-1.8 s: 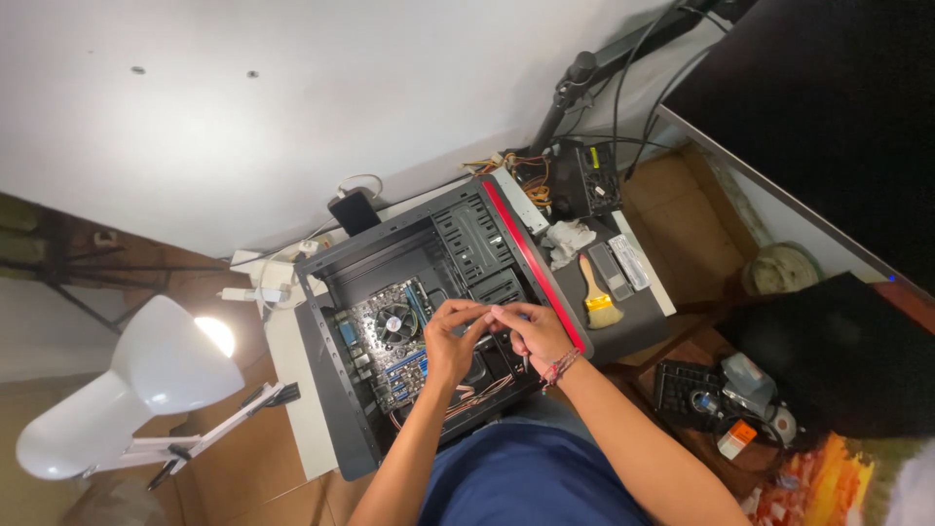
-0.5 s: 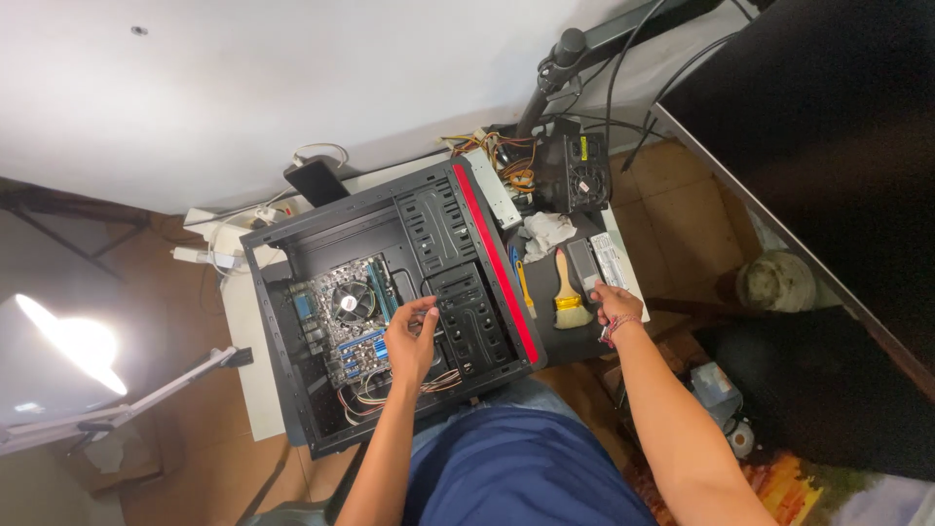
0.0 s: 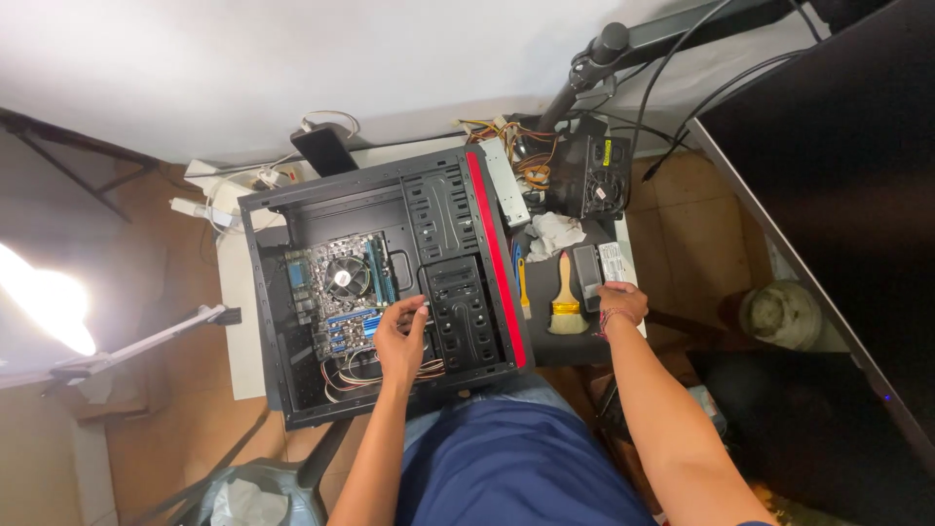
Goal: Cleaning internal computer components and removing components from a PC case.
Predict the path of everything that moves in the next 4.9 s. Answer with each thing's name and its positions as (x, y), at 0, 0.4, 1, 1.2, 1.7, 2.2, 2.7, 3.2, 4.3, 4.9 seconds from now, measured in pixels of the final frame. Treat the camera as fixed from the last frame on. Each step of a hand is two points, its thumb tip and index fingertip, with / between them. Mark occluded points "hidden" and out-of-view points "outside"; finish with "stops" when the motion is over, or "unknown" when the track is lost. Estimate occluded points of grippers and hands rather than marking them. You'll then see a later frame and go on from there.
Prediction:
small blue-handled screwdriver: hidden hidden (621, 282) (633, 281) (637, 288) (509, 312) (488, 309) (477, 312) (463, 317) (475, 316)
left hand: (423, 309)/(420, 299) (427, 308)/(423, 299) (422, 307)/(420, 297) (420, 311)/(419, 301) (402, 328)/(404, 318) (391, 340)/(396, 328) (392, 340)/(391, 307) (395, 342)/(395, 307) (391, 338)/(390, 307) (456, 328)/(465, 311)
right hand: (599, 288)/(605, 287) (595, 280)/(603, 281) (630, 280)/(638, 271) (635, 271)/(644, 269) (648, 271)/(633, 263) (518, 303)/(522, 294) (487, 305)/(492, 302) (474, 308)/(482, 304) (452, 314)/(464, 310) (472, 322)/(477, 307)

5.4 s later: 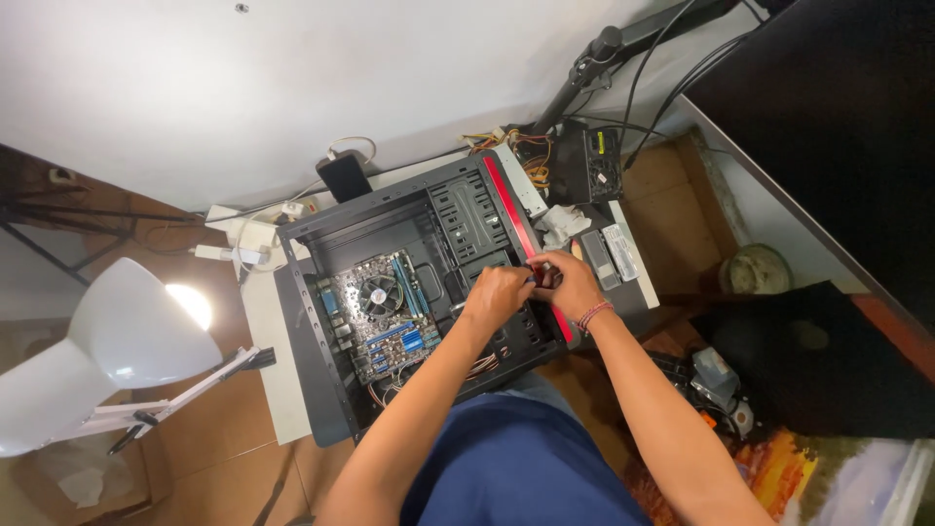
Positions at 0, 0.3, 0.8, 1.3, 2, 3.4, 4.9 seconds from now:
left hand: (532, 286)/(524, 284) (533, 283)/(529, 269) (544, 283)/(546, 270) (546, 281)/(530, 279) (549, 275)/(534, 277) (544, 280)/(539, 272) (545, 282)/(544, 271)
right hand: (532, 293)/(530, 264) (532, 291)/(532, 267) (532, 284)/(534, 253) (534, 283)/(536, 262) (533, 289)/(531, 255) (537, 289)/(527, 252) (542, 286)/(530, 245)

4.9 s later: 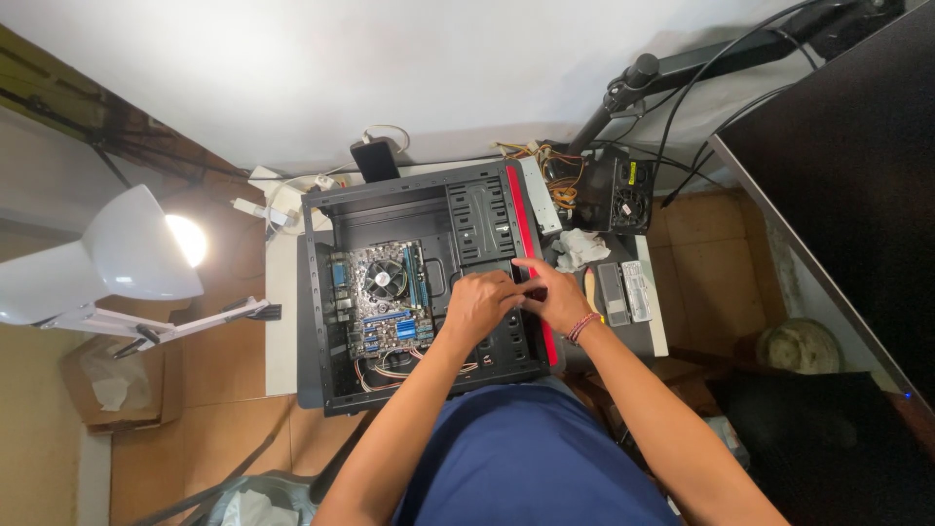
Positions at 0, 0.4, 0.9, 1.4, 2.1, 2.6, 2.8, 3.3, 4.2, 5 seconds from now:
small blue-handled screwdriver: (527, 291) (527, 288) (527, 286) (526, 288) (522, 287) (532, 289) (538, 288) (547, 300) (535, 306) (523, 306)
left hand: (522, 299)/(523, 289) (530, 297)/(523, 283) (525, 292)/(514, 287) (519, 292)/(520, 283) (501, 299)/(505, 288) (508, 305)/(508, 305) (506, 302)/(503, 305) (500, 303)/(506, 293) (492, 304)/(484, 302) (474, 309)/(468, 307)
right hand: (520, 304)/(515, 260) (521, 304)/(520, 259) (517, 300)/(518, 257) (518, 302)/(517, 250) (522, 296)/(519, 253) (534, 295)/(539, 254) (545, 289)/(554, 255) (557, 300)/(567, 275) (534, 307)/(543, 293) (525, 308)/(536, 297)

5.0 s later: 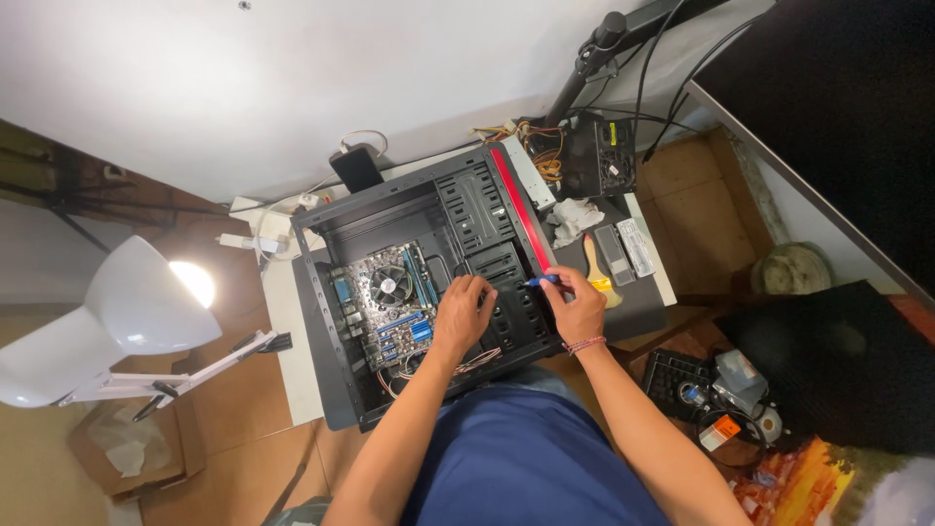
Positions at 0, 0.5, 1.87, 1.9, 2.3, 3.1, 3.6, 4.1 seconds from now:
left hand: (493, 293)/(486, 292) (489, 292)/(482, 291) (529, 283)/(536, 265) (534, 282)/(541, 265) (533, 276)/(537, 268) (531, 273)/(534, 261) (514, 266)/(500, 251) (463, 291)/(441, 284)
right hand: (543, 282)/(552, 269) (542, 283)/(551, 271) (533, 290)/(541, 256) (533, 291)/(541, 254) (535, 283)/(537, 246) (527, 281)/(527, 241) (525, 279)/(525, 247) (531, 285)/(532, 273)

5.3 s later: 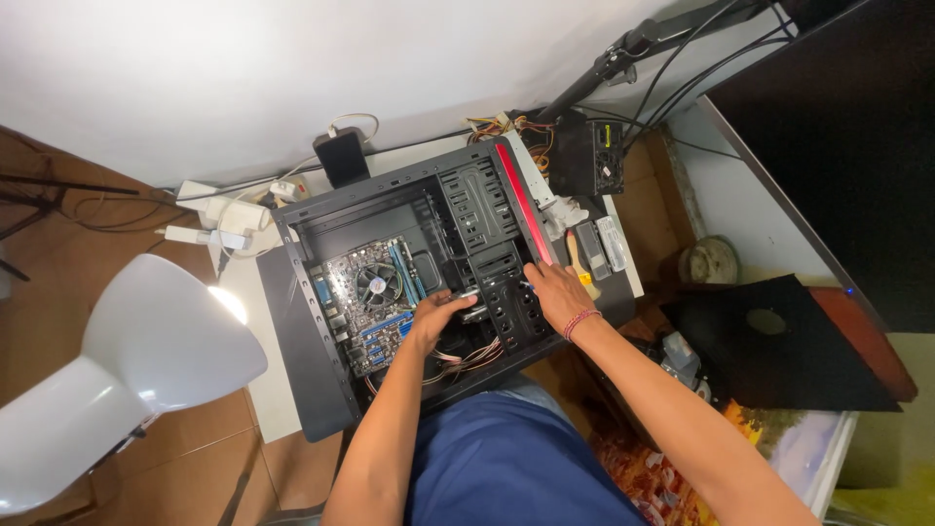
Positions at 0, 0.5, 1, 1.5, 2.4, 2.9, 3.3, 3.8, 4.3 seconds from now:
right hand: (536, 288)/(533, 278) (531, 292)/(534, 286) (527, 286)/(530, 275) (518, 284)/(521, 283) (527, 291)/(520, 283) (527, 286)/(523, 273) (528, 290)/(517, 276) stops

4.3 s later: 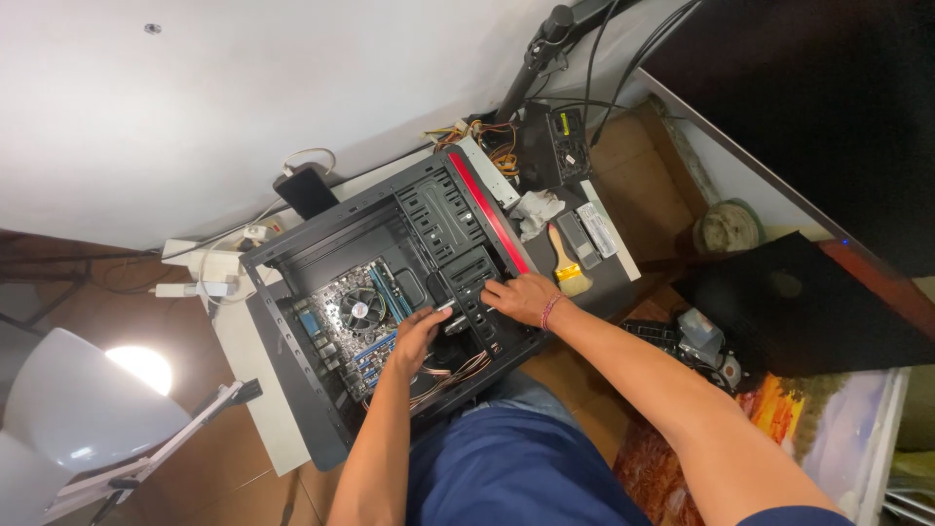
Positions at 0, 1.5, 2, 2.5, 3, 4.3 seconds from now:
small blue-handled screwdriver: (491, 300) (614, 238) (614, 243) (595, 226) (553, 218) (481, 268)
left hand: (445, 312)/(432, 309) (442, 306)/(433, 299) (443, 303)/(433, 294) (444, 300)/(433, 292) (440, 308)/(431, 297) (421, 325)/(410, 304)
right hand: (501, 300)/(492, 294) (593, 240)/(603, 236) (590, 243)/(597, 240) (575, 228)/(574, 225) (528, 219)/(528, 216) (463, 276)/(466, 271)

